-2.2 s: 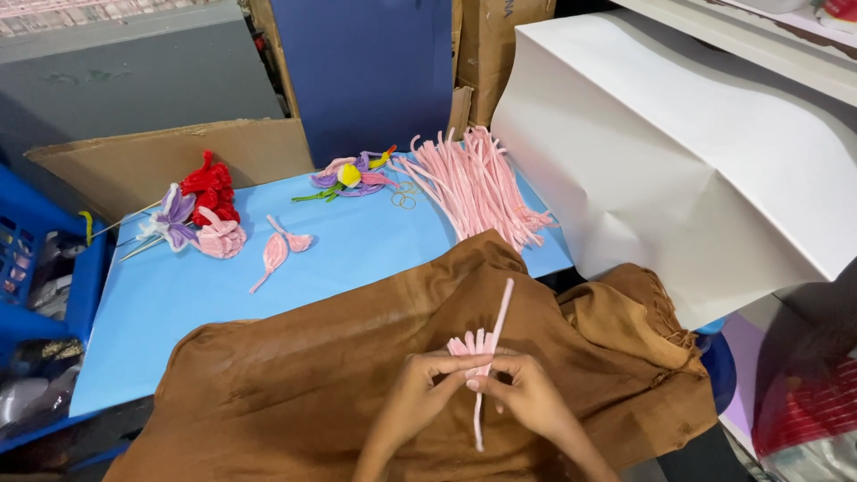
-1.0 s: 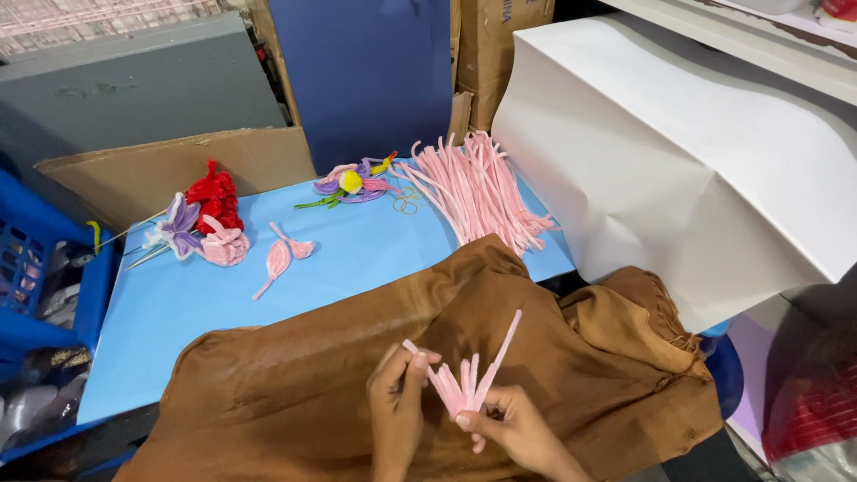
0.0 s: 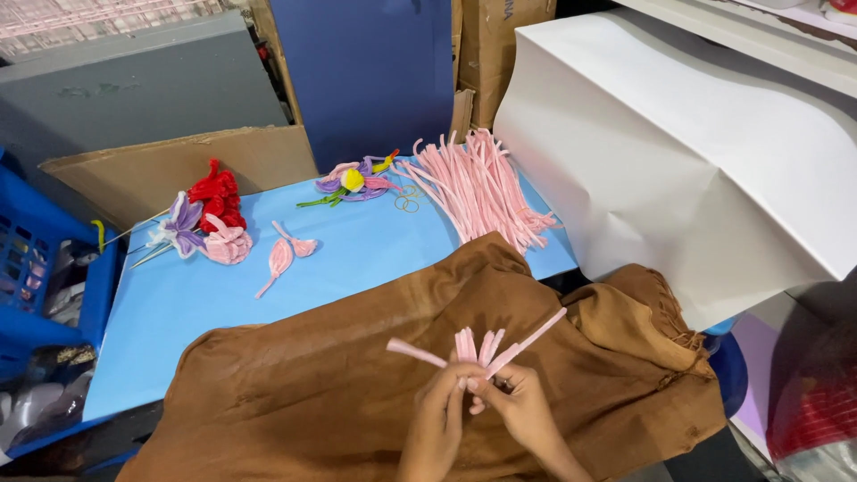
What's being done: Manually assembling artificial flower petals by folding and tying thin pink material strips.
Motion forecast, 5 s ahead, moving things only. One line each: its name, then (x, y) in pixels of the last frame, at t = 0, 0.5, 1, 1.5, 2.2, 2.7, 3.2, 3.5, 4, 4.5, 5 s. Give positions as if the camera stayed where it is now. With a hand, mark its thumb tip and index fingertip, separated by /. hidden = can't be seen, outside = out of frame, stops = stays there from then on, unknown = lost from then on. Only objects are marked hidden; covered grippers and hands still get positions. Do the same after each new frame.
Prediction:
pink pipe-cleaner petal bundle: (477, 360) (469, 377) (474, 378) (476, 396) (483, 422) (477, 430) (472, 390) (473, 388) (473, 389) (471, 388) (469, 400)
left hand: (461, 379)/(486, 378) (475, 400)/(493, 385) (483, 403)/(490, 399) (499, 424)/(513, 410) (496, 464)/(512, 457) (465, 471)/(490, 479) (454, 409)/(443, 383) (452, 396)/(442, 381) (477, 412)/(489, 408) (477, 413)/(493, 403) (476, 422)/(501, 401)
right hand: (469, 381)/(467, 385) (461, 407)/(464, 424) (498, 373)/(490, 372) (489, 380)/(479, 373) (472, 412)/(453, 401) (465, 419)/(469, 422) (484, 357)/(487, 371) (487, 359)/(485, 368) (484, 366)/(478, 359) (480, 380)/(471, 363) (481, 379)/(472, 371)

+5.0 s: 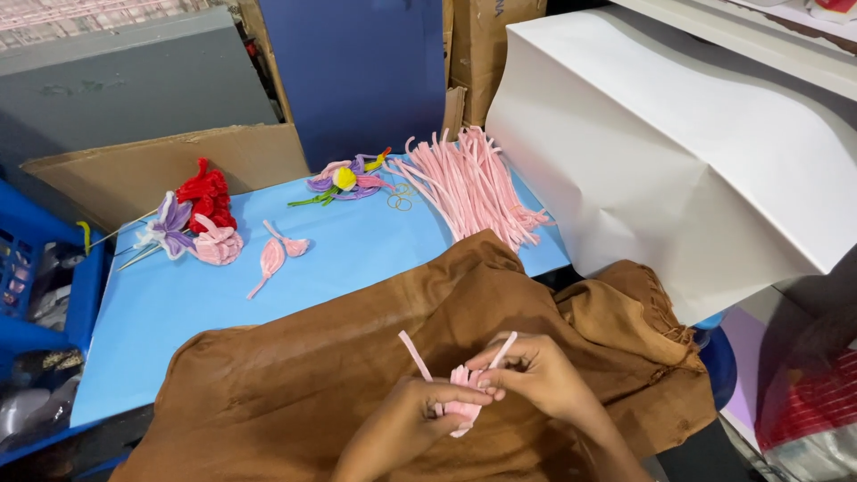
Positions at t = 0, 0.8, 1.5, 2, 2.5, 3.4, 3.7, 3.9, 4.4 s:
pink pipe-cleaner petal bundle: (465, 398) (467, 435) (448, 426) (440, 375) (445, 389) (454, 376) (452, 395) (445, 403) (446, 360)
left hand: (472, 420)/(497, 398) outside (431, 434)/(447, 430) (465, 383)/(463, 360) (471, 393)/(468, 394) (467, 370)/(473, 369) (474, 392)/(482, 393) (470, 403)/(474, 403) (454, 357)/(463, 349)
right hand: (477, 377)/(468, 368) (470, 434)/(448, 412) (474, 407)/(473, 400) (469, 371)/(473, 369) (481, 373)/(485, 370) (477, 375)/(476, 370) (478, 377)/(476, 382) (474, 373)/(474, 381) (468, 370)/(461, 369)

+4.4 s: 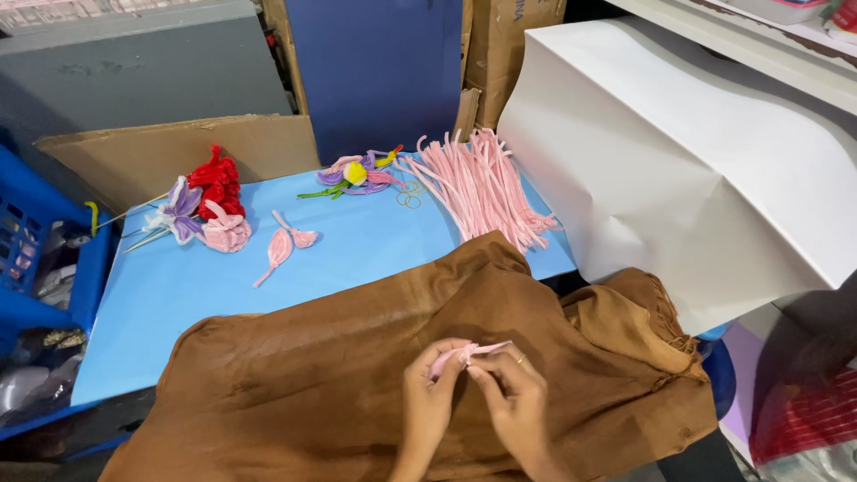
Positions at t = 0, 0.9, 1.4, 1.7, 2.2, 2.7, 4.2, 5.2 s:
pink pipe-cleaner petal bundle: (453, 357) (464, 400) (464, 364) (471, 374) (481, 387) (467, 398) (471, 386) (478, 411)
left hand: (461, 355)/(469, 348) (471, 398)/(484, 397) (457, 363)/(467, 357) (472, 374)/(478, 369) (476, 384)/(488, 383) (486, 398)/(480, 392) (468, 369)/(482, 351) (490, 390)/(493, 402)
right hand: (474, 368)/(467, 367) (489, 384)/(487, 395) (482, 373)/(476, 365) (488, 377)/(488, 381) (491, 384)/(495, 377) (491, 396)/(493, 402) (472, 380)/(477, 387) (493, 379)/(485, 382)

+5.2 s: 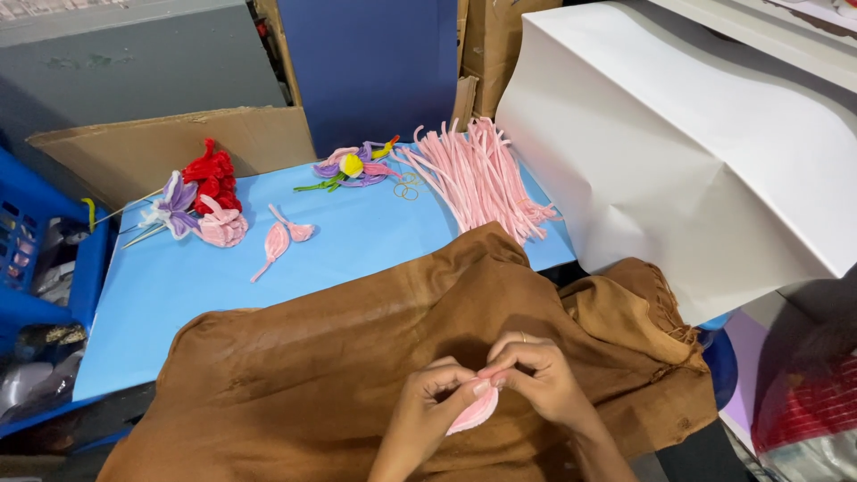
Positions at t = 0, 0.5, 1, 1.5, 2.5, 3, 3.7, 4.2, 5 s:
pink pipe-cleaner petal bundle: (475, 406) (473, 366) (471, 357) (473, 357) (465, 353) (461, 353) (462, 349) (455, 350) (464, 322)
left hand: (487, 384)/(490, 396) (472, 358)/(474, 355) (466, 364)/(473, 363) (466, 359)/(464, 361) (472, 363)/(471, 348) (450, 353)/(465, 372) (458, 350)/(460, 327) (440, 337)/(458, 328) (460, 345)/(453, 277)
right hand: (490, 374)/(482, 376) (471, 371)/(473, 364) (476, 358)/(476, 355) (473, 349)/(471, 345) (473, 345)/(466, 316) (463, 335)/(454, 319) (468, 340)/(465, 334) (467, 337)/(456, 321) (464, 348)/(470, 353)

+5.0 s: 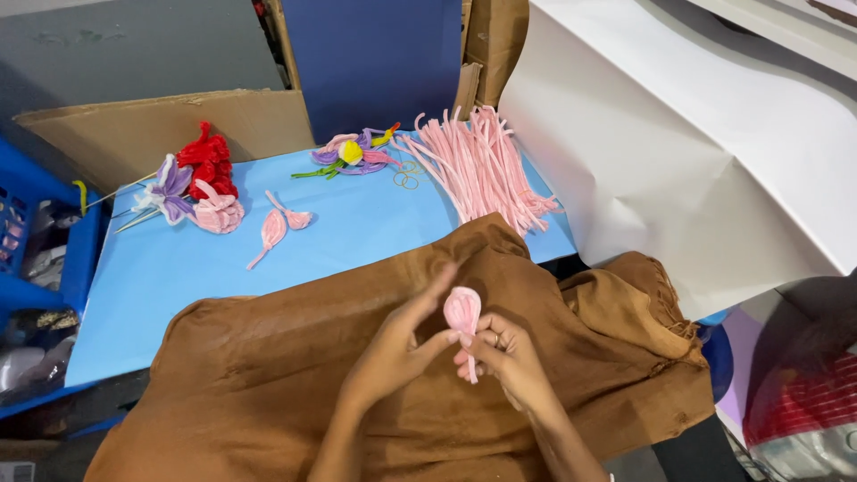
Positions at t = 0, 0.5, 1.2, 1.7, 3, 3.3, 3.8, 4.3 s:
pink pipe-cleaner petal bundle: (462, 312) (452, 339) (455, 347) (449, 344) (446, 377) (441, 372) (427, 386) (435, 345)
left hand: (458, 335)/(452, 266) (445, 323)/(461, 302) (453, 354)/(437, 308) (443, 349)/(429, 309) (428, 355)/(420, 381) (418, 368)/(433, 351) (398, 375)/(414, 370) (413, 360)/(441, 324)
right hand: (461, 338)/(467, 343) (450, 361)/(455, 362) (470, 365)/(442, 385) (452, 371)/(446, 377) (469, 371)/(469, 362) (460, 382)/(468, 373) (446, 389)/(455, 392) (456, 366)/(460, 365)

